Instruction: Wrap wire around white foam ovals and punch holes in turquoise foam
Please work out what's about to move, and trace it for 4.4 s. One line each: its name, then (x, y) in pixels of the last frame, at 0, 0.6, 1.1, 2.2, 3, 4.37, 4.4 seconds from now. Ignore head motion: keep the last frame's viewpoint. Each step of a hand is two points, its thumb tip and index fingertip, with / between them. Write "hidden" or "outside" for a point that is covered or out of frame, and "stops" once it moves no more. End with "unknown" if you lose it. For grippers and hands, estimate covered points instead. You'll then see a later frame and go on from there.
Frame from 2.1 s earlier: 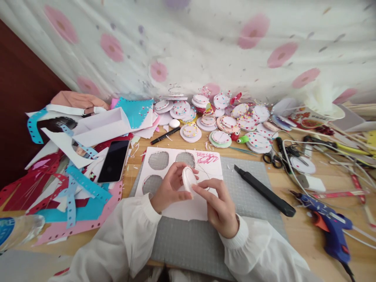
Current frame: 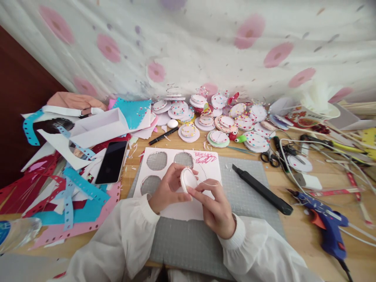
white foam oval: (189, 182) (192, 182) (191, 181) (187, 167) (188, 174) (180, 172) (177, 169)
thin coiled wire: (198, 175) (201, 176) (200, 176) (191, 167) (196, 172) (187, 170) (187, 171)
left hand: (190, 201)/(186, 172) (194, 204)/(190, 173) (193, 200)/(190, 171) (183, 171)/(185, 181) (182, 172)/(180, 185) (177, 174)/(168, 187) (176, 173)/(167, 186)
right hand: (205, 196)/(189, 189) (202, 200)/(190, 191) (197, 203)/(190, 192) (200, 183)/(199, 186) (204, 182)/(203, 190) (218, 179)/(218, 166) (221, 178)/(223, 166)

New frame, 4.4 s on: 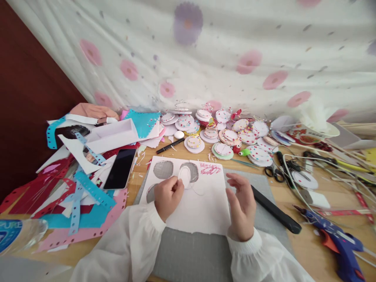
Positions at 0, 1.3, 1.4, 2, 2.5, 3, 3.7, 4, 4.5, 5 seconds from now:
white foam oval: (184, 177) (191, 183) (192, 185) (193, 187) (196, 190) (199, 194) (197, 193) (198, 196) (200, 199) (200, 200)
thin coiled wire: (194, 180) (197, 184) (199, 185) (201, 190) (200, 190) (202, 195) (204, 193) (205, 195) (206, 202) (205, 203)
left hand: (183, 182)/(175, 194) (186, 183)/(177, 196) (188, 185)/(179, 198) (188, 189)/(179, 199) (191, 191)/(181, 201) (193, 195)/(183, 203) (191, 189)/(181, 198) (193, 193)/(183, 202) (194, 196)/(184, 205) (193, 196)/(184, 206)
right hand: (228, 188)/(229, 177) (208, 199)/(204, 201) (208, 198)/(204, 197) (210, 188)/(210, 182) (212, 195)/(209, 197) (212, 196)/(206, 197) (216, 193)/(210, 190) (214, 192)/(206, 188) (211, 193)/(208, 187) (214, 196)/(202, 189)

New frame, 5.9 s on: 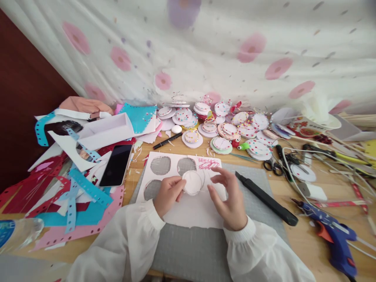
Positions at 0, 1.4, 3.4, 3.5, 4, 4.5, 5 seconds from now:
white foam oval: (192, 183) (198, 192) (190, 194) (191, 198) stops
thin coiled wire: (197, 181) (201, 192) (199, 198) (200, 201) (201, 203) stops
blue hot glue gun: (330, 226) (330, 226) outside outside (231, 179) (226, 179) (225, 181)
left hand: (186, 180)/(178, 193) (192, 186)/(184, 200) (184, 188)/(176, 198) (186, 190)/(176, 200) (188, 193)/(175, 198) (190, 193)/(177, 197) (191, 192)/(178, 197)
right hand: (210, 186)/(215, 169) (196, 203)/(198, 177) (349, 246)/outside (339, 229)/outside (224, 184)/(234, 185) (226, 186)/(230, 180) (226, 188)/(230, 180)

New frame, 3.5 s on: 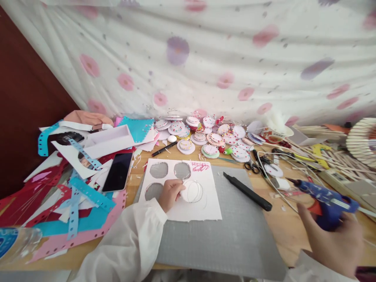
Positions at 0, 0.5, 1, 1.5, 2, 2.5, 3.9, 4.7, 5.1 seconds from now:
blue hot glue gun: (326, 199) (220, 172) (216, 173) (215, 174) (215, 175) (215, 175) (216, 175) stops
right hand: (295, 201)/(321, 216) (215, 180)/(223, 179) (217, 181)/(220, 176) (217, 183)/(220, 176) (217, 183)/(220, 179) (217, 183)/(221, 178) (219, 183)/(220, 178) (221, 183)/(222, 177) (222, 182)/(223, 178)

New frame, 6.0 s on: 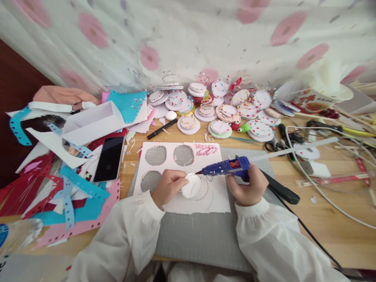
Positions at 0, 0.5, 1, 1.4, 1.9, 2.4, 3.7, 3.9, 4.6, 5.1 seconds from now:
left hand: (187, 180)/(174, 187) (187, 181)/(174, 188) (188, 181)/(174, 188) (188, 182)/(175, 188) (187, 181)/(173, 187) (186, 180)/(172, 186) (188, 181)/(174, 188) (189, 179)/(176, 187) (189, 175)/(177, 184) (189, 173)/(178, 184)

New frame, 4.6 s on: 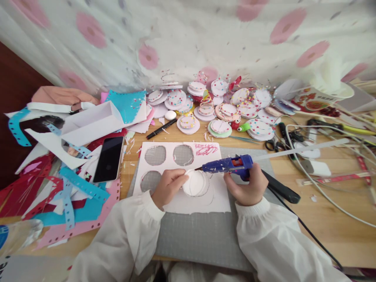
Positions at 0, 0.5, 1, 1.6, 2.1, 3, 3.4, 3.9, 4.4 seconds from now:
white foam oval: (193, 183) (193, 182) (192, 186) (191, 183) (191, 184) (191, 184) (191, 182) (203, 187) (203, 187)
thin coiled wire: (201, 186) (201, 186) (200, 187) (199, 184) (199, 185) (198, 185) (200, 184) (208, 195) (208, 195)
blue hot glue gun: (230, 165) (231, 164) (233, 164) (229, 166) (228, 165) (227, 165) (232, 157) (237, 157) (218, 192)
left hand: (188, 175)/(176, 185) (189, 173)/(178, 184) (187, 177)/(175, 185) (186, 174)/(175, 183) (186, 174)/(174, 183) (186, 174)/(174, 183) (186, 175)/(176, 186) (177, 173)/(176, 181) (252, 140)/(241, 152)
right hand: (227, 171)/(236, 167) (228, 170)/(236, 165) (228, 170)/(238, 166) (229, 171)/(235, 167) (231, 171)/(234, 170) (231, 171)/(234, 168) (228, 166)/(239, 164) (231, 170)/(246, 164) (223, 198)/(226, 186)

